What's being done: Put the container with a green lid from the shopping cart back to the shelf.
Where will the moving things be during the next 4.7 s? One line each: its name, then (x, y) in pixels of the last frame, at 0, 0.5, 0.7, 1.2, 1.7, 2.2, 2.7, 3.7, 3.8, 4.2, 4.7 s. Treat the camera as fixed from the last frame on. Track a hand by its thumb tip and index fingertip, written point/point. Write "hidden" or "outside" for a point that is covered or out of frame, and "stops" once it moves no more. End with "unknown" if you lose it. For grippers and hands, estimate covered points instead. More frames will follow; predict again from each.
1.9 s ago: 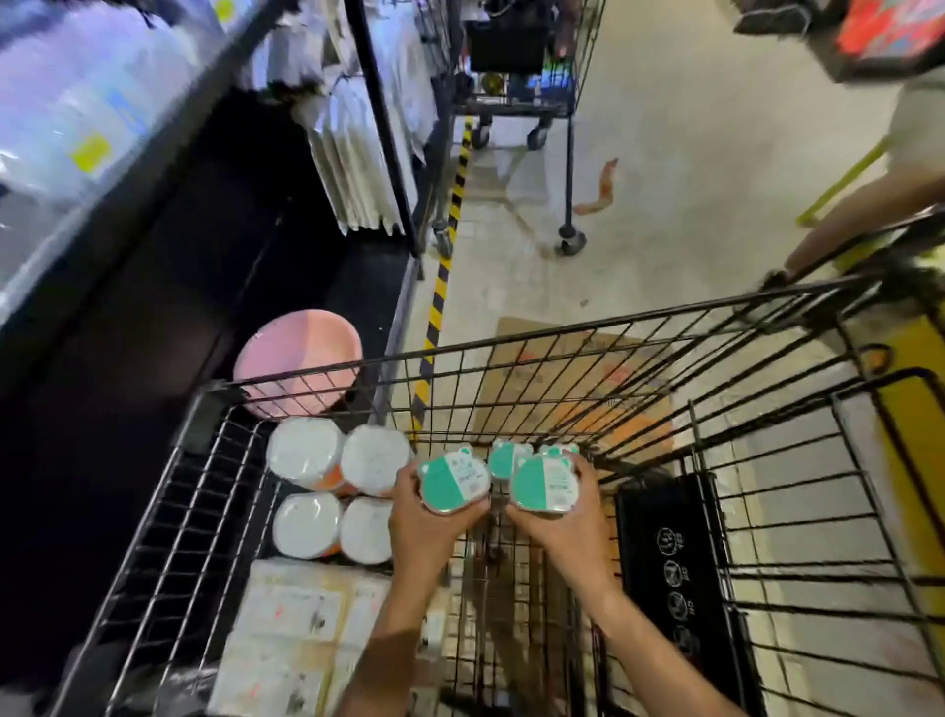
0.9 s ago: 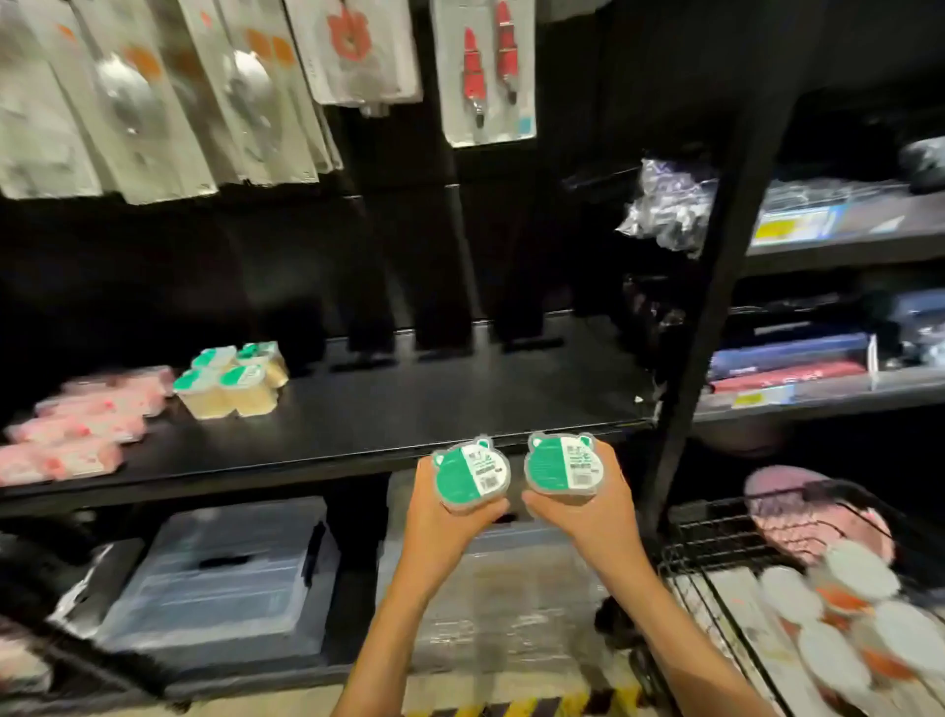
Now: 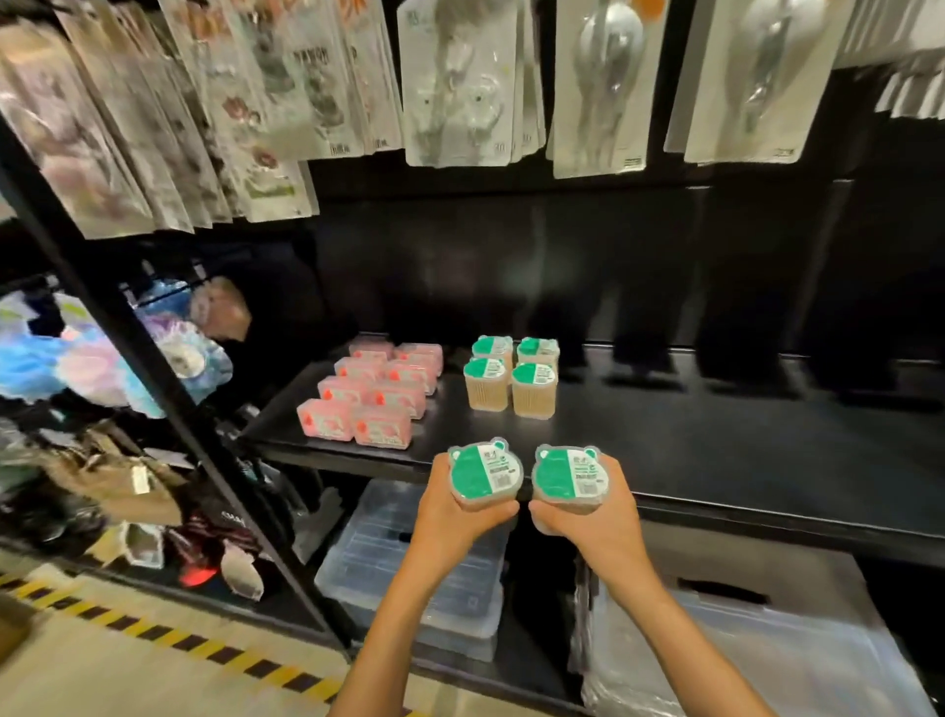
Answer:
green-lidded toothpick container: (484, 475) (464, 415) (468, 415) (472, 405) (472, 403) (468, 401) (468, 401) (468, 401) (468, 401) (468, 401) hidden
green-lidded toothpick container: (570, 480) (537, 416) (532, 409) (525, 405) (524, 410) (516, 408) (516, 408) (519, 406) (518, 407) (518, 407) hidden
left hand: (518, 508)/(476, 465) (488, 443)/(474, 424) (487, 450)/(473, 418) (491, 436)/(469, 407) (488, 437)/(468, 397) (453, 468)/(460, 456) (450, 477)/(459, 466) (450, 463)/(459, 471) (448, 460)/(458, 471) (540, 507)/(554, 491) outside
right hand: (537, 517)/(575, 458) (513, 451)/(549, 408) (509, 445)/(546, 406) (505, 441)/(545, 407) (504, 444)/(548, 412) (501, 442)/(542, 409) (501, 441)/(550, 404) (513, 445)/(549, 413) (514, 449)/(554, 418) (612, 514)/(623, 514) outside

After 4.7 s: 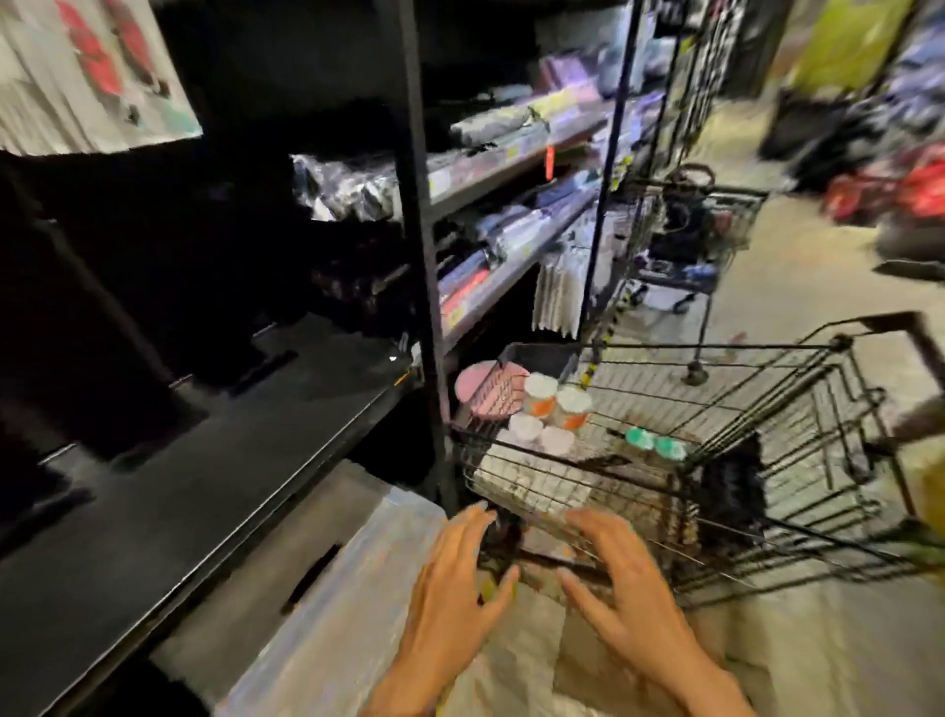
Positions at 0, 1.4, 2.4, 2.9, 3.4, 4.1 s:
green-lidded toothpick container: (639, 441) (639, 441) (637, 448) (634, 445) (641, 395) (577, 343)
green-lidded toothpick container: (670, 449) (670, 449) (669, 456) (667, 458) (691, 407) (646, 333)
left hand: (519, 564)/(502, 509) (649, 428)/(641, 408) (640, 462)/(626, 439) (643, 462)/(631, 440) (654, 411)/(638, 390) (603, 364)/(572, 335)
right hand: (557, 568)/(555, 517) (675, 436)/(694, 432) (649, 459)/(681, 460) (643, 461)/(673, 456) (664, 410)/(697, 406) (617, 355)/(643, 326)

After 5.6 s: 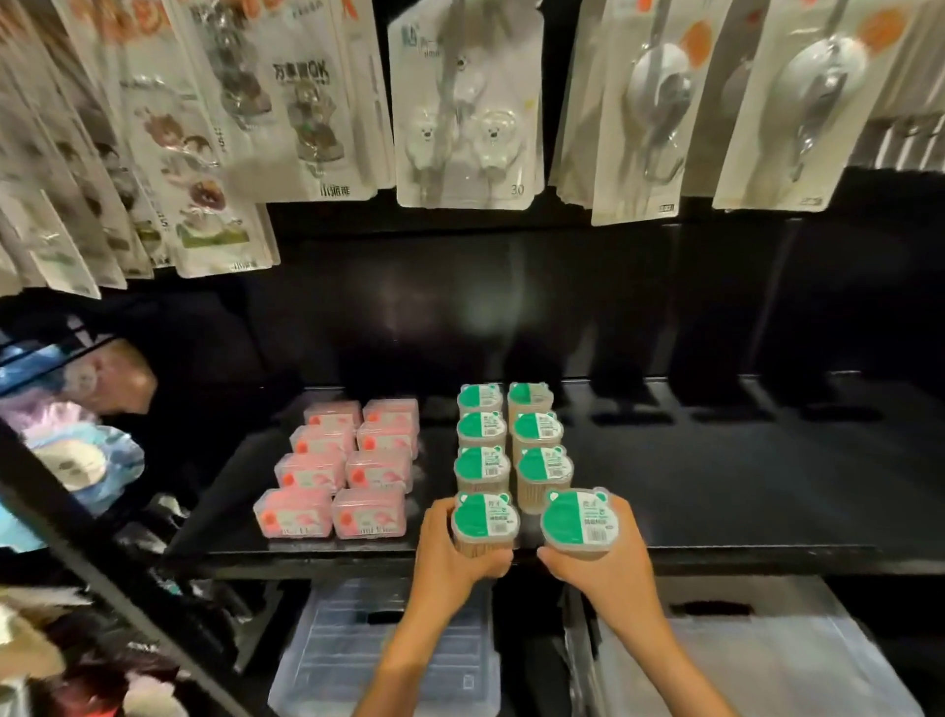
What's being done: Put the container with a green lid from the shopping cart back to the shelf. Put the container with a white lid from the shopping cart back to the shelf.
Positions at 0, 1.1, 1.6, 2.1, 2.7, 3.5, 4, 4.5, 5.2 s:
green-lidded toothpick container: (484, 523) (482, 495) (481, 496) (481, 496) (481, 496) (481, 496) (481, 496) (481, 496) hidden
green-lidded toothpick container: (579, 526) (562, 509) (564, 525) (564, 516) (555, 510) (543, 494) (543, 492) (539, 493) hidden
left hand: (512, 564)/(471, 507) (504, 528)/(468, 483) (479, 542)/(460, 510) (464, 566)/(452, 552) (459, 567)/(448, 558) (463, 577)/(449, 558) (460, 567)/(449, 553) (514, 605)/(511, 596) outside
right hand: (539, 561)/(585, 493) (526, 542)/(567, 486) (526, 554)/(571, 501) (525, 543)/(575, 495) (518, 536)/(565, 492) (511, 514)/(556, 476) (508, 516)/(556, 474) (647, 628)/(651, 602) outside

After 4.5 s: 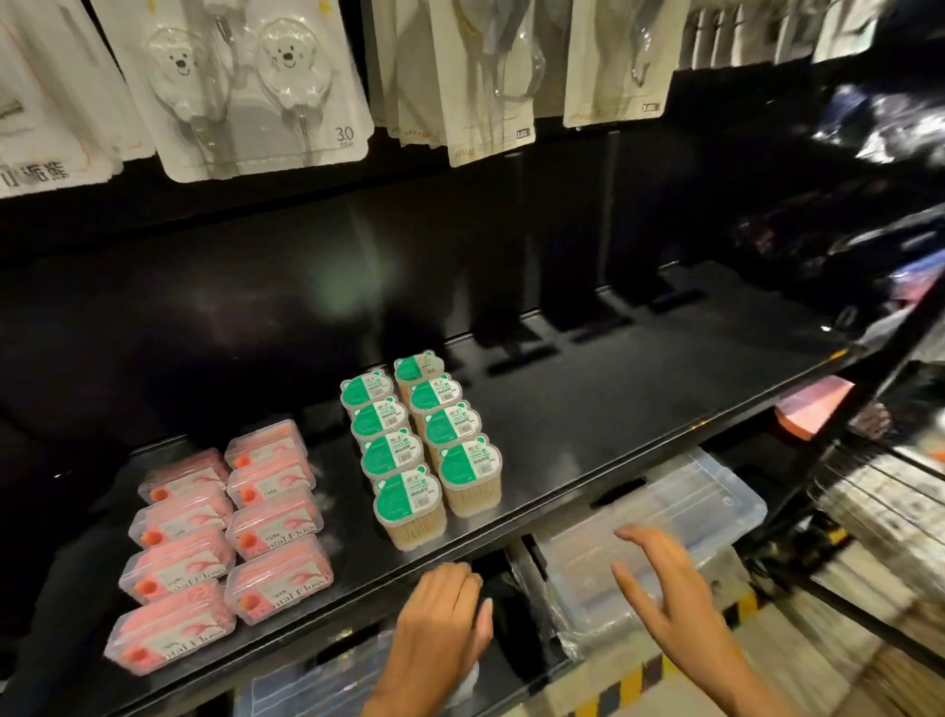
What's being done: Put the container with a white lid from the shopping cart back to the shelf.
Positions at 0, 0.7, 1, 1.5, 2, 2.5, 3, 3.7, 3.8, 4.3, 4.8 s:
white-lidded tub with orange label: hidden outside outside outside outside outside outside outside outside outside (657, 404)
white-lidded tub with orange label: hidden outside outside outside outside outside outside outside outside outside (837, 390)
left hand: (484, 601)/(477, 590) outside outside outside outside outside outside outside outside outside (716, 423)/(645, 381)
right hand: (615, 568)/(608, 539) outside outside outside outside outside outside outside outside outside (813, 449)/(812, 357)

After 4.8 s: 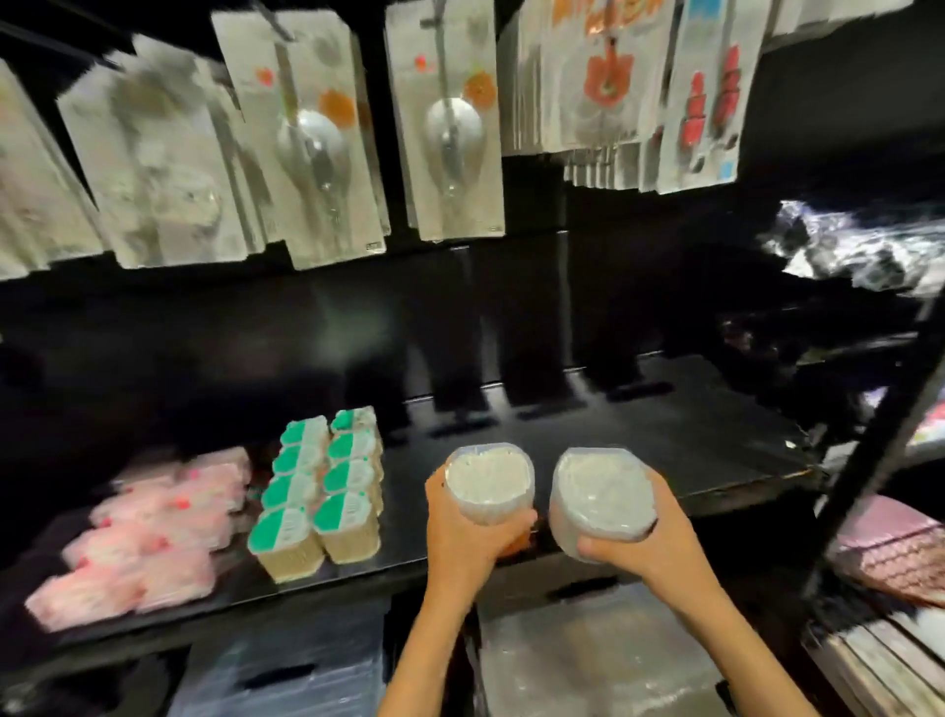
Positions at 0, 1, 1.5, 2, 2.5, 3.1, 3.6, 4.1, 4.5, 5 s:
white-lidded tub with orange label: (489, 486) (442, 430) (438, 417) (438, 417) (438, 417) (438, 417) (438, 417) (438, 417) hidden hidden
white-lidded tub with orange label: (602, 500) (507, 403) (501, 397) (491, 411) (495, 416) (490, 407) (488, 409) (488, 409) hidden hidden
left hand: (529, 514)/(483, 462) (468, 441)/(441, 418) (457, 443)/(405, 431) (480, 507)/(480, 486) (477, 510)/(478, 491) (477, 509)/(480, 492) (493, 496)/(493, 494) (737, 590)/(751, 555) outside outside
right hand: (582, 556)/(610, 464) (498, 440)/(498, 391) (495, 432)/(493, 389) (486, 444)/(480, 401) (472, 446)/(503, 414) (475, 433)/(503, 409) (565, 488)/(569, 470) (812, 640)/(822, 602) outside outside

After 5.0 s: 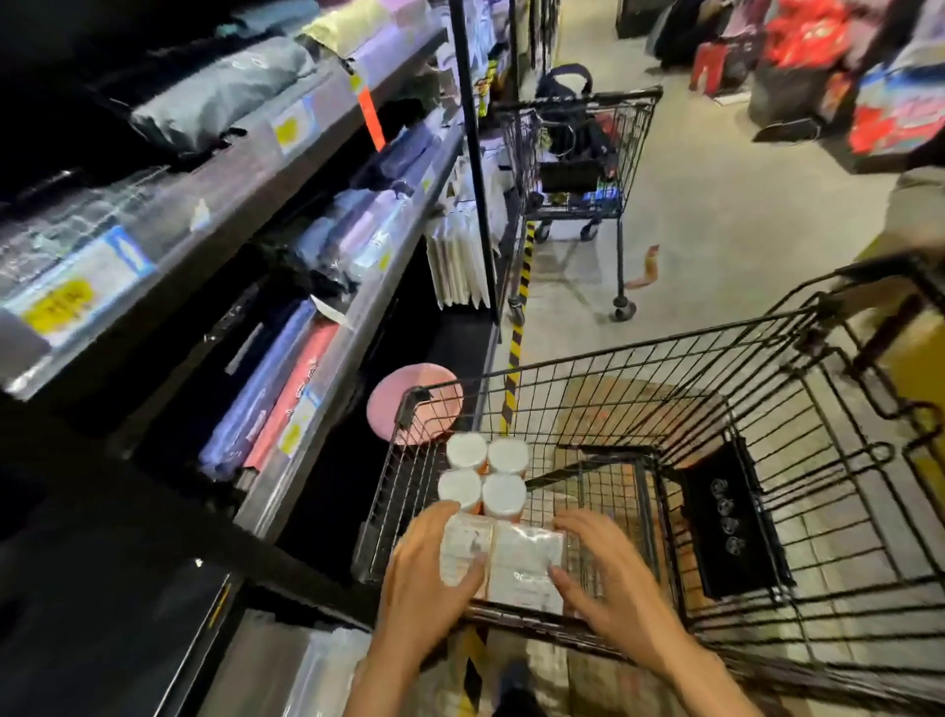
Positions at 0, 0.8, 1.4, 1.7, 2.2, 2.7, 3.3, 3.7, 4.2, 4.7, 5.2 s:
white-lidded tub with orange label: (459, 489) (460, 489) (496, 505) (561, 506) (573, 507) (574, 477) (532, 399) (428, 528) outside hidden outside
white-lidded tub with orange label: (503, 495) (504, 494) (542, 509) (609, 519) (621, 528) (629, 495) (613, 397) (538, 459) outside hidden outside
left hand: (485, 550)/(464, 498) (463, 492)/(441, 460) (509, 513)/(482, 476) (571, 512)/(547, 486) (577, 527)/(568, 475) (588, 498)/(567, 457) (571, 429)/(523, 375) (505, 572)/(401, 502) unknown
right hand: (545, 567)/(543, 519) (501, 494)/(523, 471) (537, 510)/(557, 482) (599, 523)/(622, 503) (594, 540)/(642, 511) (599, 501)/(648, 485) (581, 428)/(612, 372) (524, 540)/(528, 437) outside unknown

